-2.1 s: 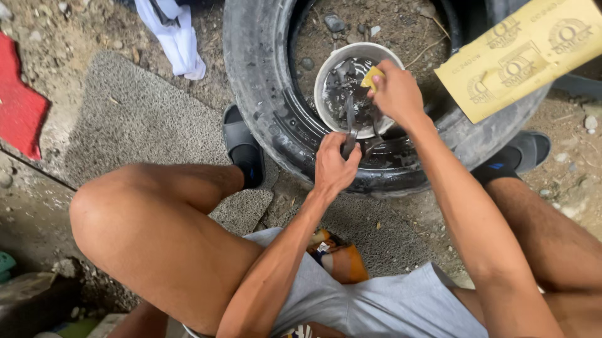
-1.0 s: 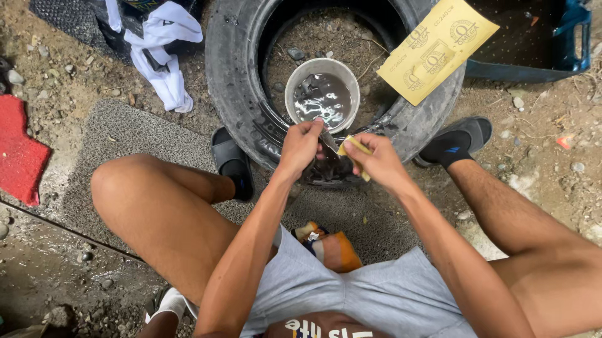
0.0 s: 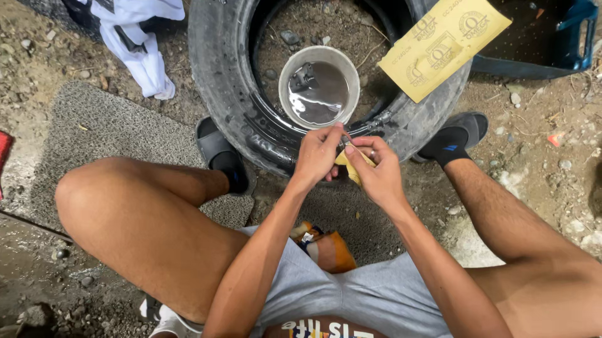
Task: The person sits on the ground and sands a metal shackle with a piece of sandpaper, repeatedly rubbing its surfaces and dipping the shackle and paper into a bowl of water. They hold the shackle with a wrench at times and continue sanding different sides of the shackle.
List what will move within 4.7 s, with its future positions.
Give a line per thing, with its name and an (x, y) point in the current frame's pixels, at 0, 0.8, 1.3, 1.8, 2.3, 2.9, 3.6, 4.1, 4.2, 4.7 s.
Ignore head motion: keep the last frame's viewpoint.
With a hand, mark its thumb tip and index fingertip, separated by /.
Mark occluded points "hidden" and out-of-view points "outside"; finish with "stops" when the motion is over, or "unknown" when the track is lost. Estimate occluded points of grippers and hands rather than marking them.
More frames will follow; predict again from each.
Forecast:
metal shackle bracket: (342, 148) (349, 150) (346, 147) (346, 145) (340, 145) (333, 139) (347, 156) (349, 159) (346, 156) (345, 162)
small folded yellow sandpaper piece: (353, 163) (354, 165) (355, 176) (353, 157) (341, 109) (334, 99) (363, 147) (362, 160) (352, 174) (348, 173)
left hand: (339, 124)/(348, 143) (341, 132)/(353, 143) (336, 132)/(349, 138) (336, 132)/(347, 136) (322, 125)/(338, 130) (321, 118)/(338, 126) (341, 124)/(349, 140) (346, 129)/(352, 145) (346, 130)/(352, 148) (350, 138)/(351, 154)
right hand: (352, 153)/(354, 146) (359, 149)/(360, 157) (349, 153)/(348, 148) (358, 132)/(361, 151) (337, 111)/(343, 105) (332, 96)/(328, 89) (354, 160)/(349, 146) (352, 176)/(343, 161) (350, 181)/(340, 167) (351, 184)/(341, 169)

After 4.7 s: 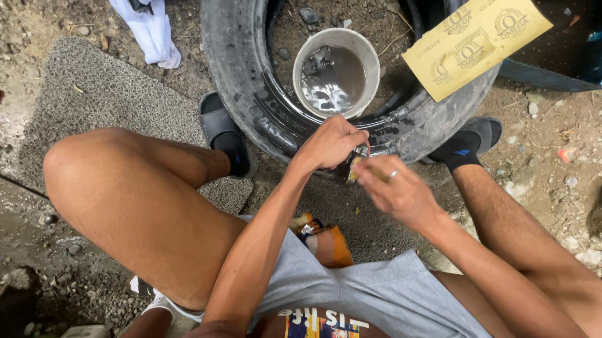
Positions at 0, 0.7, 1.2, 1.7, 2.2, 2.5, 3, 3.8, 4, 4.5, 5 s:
metal shackle bracket: (357, 157) (354, 159) (353, 163) (354, 164) (357, 163) (362, 156) (361, 155) (350, 168) stops
small folded yellow sandpaper piece: (361, 170) (357, 168) (364, 160) (368, 154) (378, 160) (367, 171) (367, 169) (370, 163) (373, 161) (364, 167) (389, 162)
left hand: (365, 132)/(364, 149) (369, 134)/(368, 148) (368, 140)/(359, 150) (369, 138)/(360, 149) (370, 135)/(360, 149) (369, 133)/(365, 146) (366, 131)/(367, 143) (366, 140)/(356, 159) (368, 140)/(353, 154) (366, 139)/(360, 157) (363, 140)/(360, 155)
right hand: (363, 181)/(355, 165) (359, 181)/(354, 170) (360, 181)/(360, 173) (365, 178)/(362, 167) (365, 175)/(362, 166) (365, 177)/(364, 168) (367, 173)/(364, 165) (364, 177)/(362, 168) (365, 175)/(363, 167) (362, 176)/(361, 165) (383, 162)/(383, 152)

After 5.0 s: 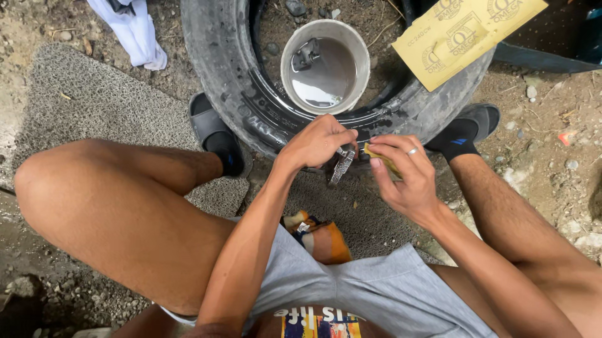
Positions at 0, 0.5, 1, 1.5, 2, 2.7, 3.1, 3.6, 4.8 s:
metal shackle bracket: (341, 162) (344, 163) (348, 164) (352, 164) (353, 161) (353, 162) (358, 155) (365, 155) (353, 140)
small folded yellow sandpaper piece: (380, 158) (357, 161) (364, 165) (357, 171) (356, 177) (371, 157) (369, 166) (381, 153) (385, 136)
left hand: (354, 136)/(352, 151) (358, 134)/(355, 150) (369, 139)/(363, 144) (372, 142)/(364, 147) (374, 141)/(360, 147) (372, 133)/(362, 147) (374, 125)/(362, 146) (370, 123)/(365, 146) (359, 109)/(356, 132)
right hand: (374, 158)/(373, 148) (356, 178)/(348, 168) (358, 184)/(351, 170) (362, 182)/(357, 169) (369, 181)/(363, 172) (369, 171)/(366, 157) (366, 169)/(363, 157) (372, 168)/(372, 162) (383, 139)/(381, 131)

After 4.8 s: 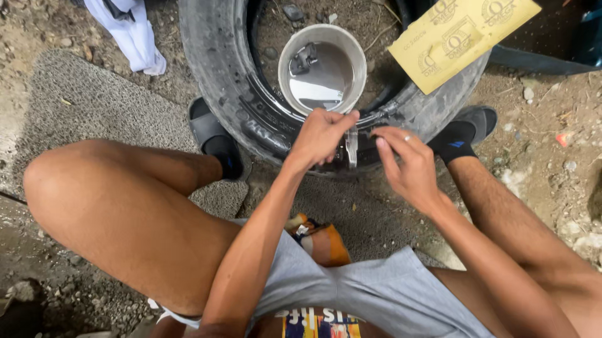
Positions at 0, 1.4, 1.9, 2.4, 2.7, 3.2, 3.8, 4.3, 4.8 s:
metal shackle bracket: (350, 143) (296, 139) (304, 130) (306, 129) (305, 130) (308, 143) (328, 135) (332, 134) (339, 134)
small folded yellow sandpaper piece: (381, 138) (318, 88) (317, 109) (348, 115) (349, 120) (359, 115) (361, 154) (353, 166) (362, 172)
left hand: (355, 112)/(352, 135) (256, 109)/(264, 121) (264, 103)/(272, 114) (268, 104)/(282, 111) (282, 110)/(284, 116) (304, 132)/(285, 146) (319, 132)/(321, 148) (323, 134)/(328, 148) (334, 139)/(338, 146)
right hand: (379, 142)/(377, 134) (312, 81)/(311, 92) (313, 102)/(314, 112) (349, 113)/(348, 121) (349, 118)/(347, 127) (362, 108)/(355, 119) (347, 156)/(355, 143) (344, 173)/(343, 154) (352, 177)/(354, 158)

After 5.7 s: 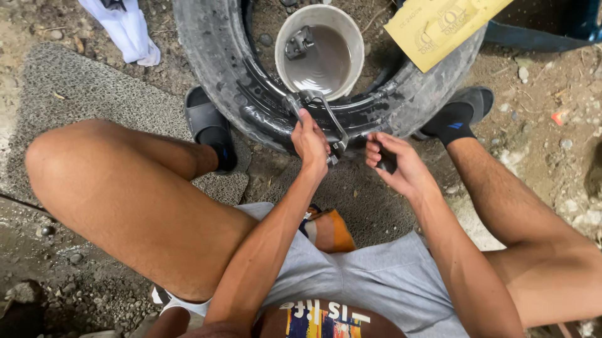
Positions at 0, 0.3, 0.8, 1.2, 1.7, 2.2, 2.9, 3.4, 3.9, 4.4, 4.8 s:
small folded yellow sandpaper piece: (387, 161) (358, 144) (349, 148) (348, 142) (343, 146) (343, 152) (343, 139) (342, 144) (342, 149) (349, 134) (359, 153)
left hand: (300, 110)/(314, 128) (314, 110)/(325, 128) (325, 127)/(331, 138) stops
right hand: (382, 132)/(367, 139) (353, 139)/(354, 138) (347, 139)/(352, 143) (348, 136)/(350, 142) (346, 136)/(350, 141) (344, 136)/(355, 135) (345, 129)/(355, 129) (344, 131)/(355, 128) (343, 133)/(354, 129) (351, 118)/(361, 123) (357, 136)/(358, 130)

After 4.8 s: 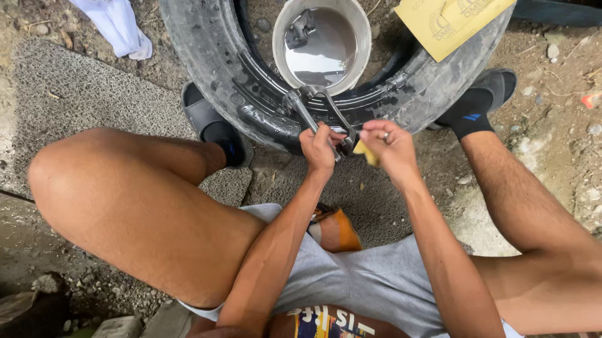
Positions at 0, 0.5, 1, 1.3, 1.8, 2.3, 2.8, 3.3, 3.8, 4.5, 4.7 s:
small folded yellow sandpaper piece: (366, 151) (360, 150) (351, 140) (356, 145) (379, 133) (355, 159) (356, 154) (359, 167) (346, 171) (339, 153) (337, 156)
right hand: (364, 133)/(364, 126) (350, 142)/(355, 138) (343, 132)/(352, 126) (344, 137)/(358, 129) (373, 119)/(379, 135) (347, 153)/(353, 152) (349, 147)/(352, 144) (359, 155)/(361, 158) (338, 167)/(340, 153) (347, 175)/(343, 150) (340, 176)/(338, 151)

